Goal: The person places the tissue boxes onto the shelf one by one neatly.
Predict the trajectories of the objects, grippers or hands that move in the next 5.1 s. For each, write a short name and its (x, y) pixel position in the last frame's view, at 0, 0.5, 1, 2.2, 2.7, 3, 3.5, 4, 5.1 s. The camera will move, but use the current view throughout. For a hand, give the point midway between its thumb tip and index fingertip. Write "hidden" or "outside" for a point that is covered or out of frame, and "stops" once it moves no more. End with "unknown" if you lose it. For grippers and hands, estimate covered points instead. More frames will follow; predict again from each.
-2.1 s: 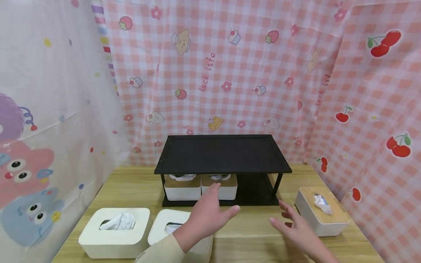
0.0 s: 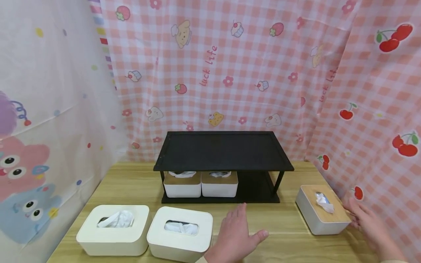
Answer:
white tissue box with wooden lid: (323, 209) (323, 209) (309, 212) (277, 213) (258, 214) (254, 213) stops
left hand: (253, 213) (254, 215) (253, 217) (261, 229) (246, 218) (241, 213) (240, 213) (239, 213) (238, 209)
right hand: (340, 196) (326, 185) (319, 184) (296, 205) (279, 211) (275, 209) (273, 209) (270, 210) (268, 208)

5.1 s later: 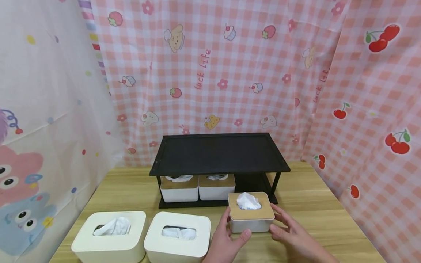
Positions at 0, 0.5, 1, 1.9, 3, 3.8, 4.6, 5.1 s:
white tissue box with wooden lid: (251, 212) (251, 211) (252, 211) (253, 206) (260, 199) (257, 196) (256, 190) (255, 189)
left hand: (236, 211) (236, 213) (237, 212) (238, 208) (247, 200) (245, 195) stops
right hand: (266, 209) (266, 210) (266, 210) (267, 205) (274, 199) (270, 196) stops

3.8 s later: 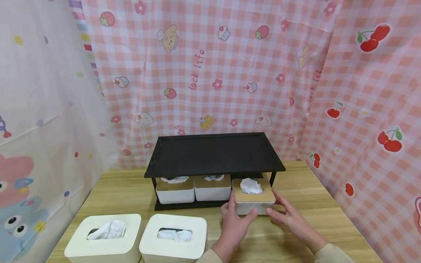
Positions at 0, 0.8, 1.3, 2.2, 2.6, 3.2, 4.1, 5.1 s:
white tissue box with wooden lid: (253, 196) (252, 190) (251, 189) (250, 187) stops
left hand: (241, 195) (241, 195) (241, 195) (246, 194) (248, 193) (249, 192) (250, 194) (221, 189)
right hand: (266, 196) (266, 196) (265, 196) (262, 192) (261, 190) (261, 190) (262, 192) (250, 197)

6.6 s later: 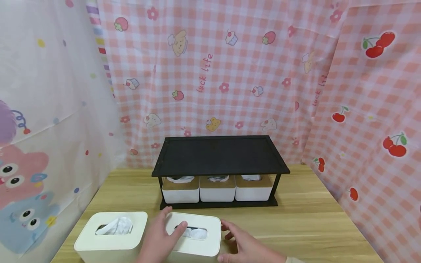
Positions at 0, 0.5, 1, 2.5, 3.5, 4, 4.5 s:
cream white tissue box: (190, 239) (209, 232) (216, 230) stops
left hand: (179, 209) (191, 208) (194, 219) (190, 222) stops
right hand: (217, 232) (232, 223) (243, 218) (242, 216) stops

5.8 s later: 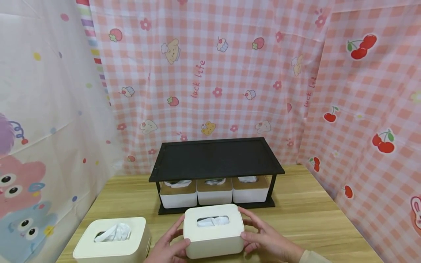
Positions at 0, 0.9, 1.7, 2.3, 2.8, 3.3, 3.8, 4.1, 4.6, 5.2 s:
cream white tissue box: (214, 231) (209, 224) (204, 215) (202, 195) (200, 177) (197, 170) (194, 164) (191, 161) (189, 159) (185, 156)
left hand: (187, 221) (182, 216) (174, 206) (172, 187) (172, 168) (171, 160) (170, 157) (167, 155) (166, 153) (152, 149)
right hand: (238, 214) (235, 208) (232, 199) (231, 182) (228, 165) (223, 157) (219, 154) (216, 155) (215, 156) (209, 156)

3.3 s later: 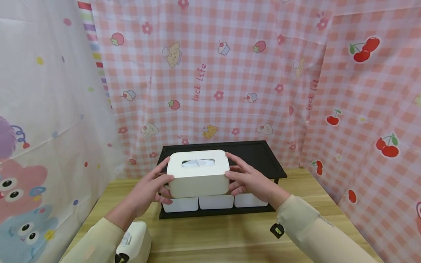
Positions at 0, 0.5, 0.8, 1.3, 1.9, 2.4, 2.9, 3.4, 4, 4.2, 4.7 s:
cream white tissue box: (198, 173) (195, 167) (192, 164) (191, 162) (186, 159) (182, 158) stops
left hand: (172, 164) (171, 160) (168, 158) (167, 156) (153, 152) (149, 151) (148, 151) (149, 153) (131, 171) (118, 184) (98, 209)
right hand: (225, 160) (220, 157) (218, 158) (217, 159) (211, 160) (207, 157) (206, 157) (206, 160) (207, 175) (203, 186) (186, 220)

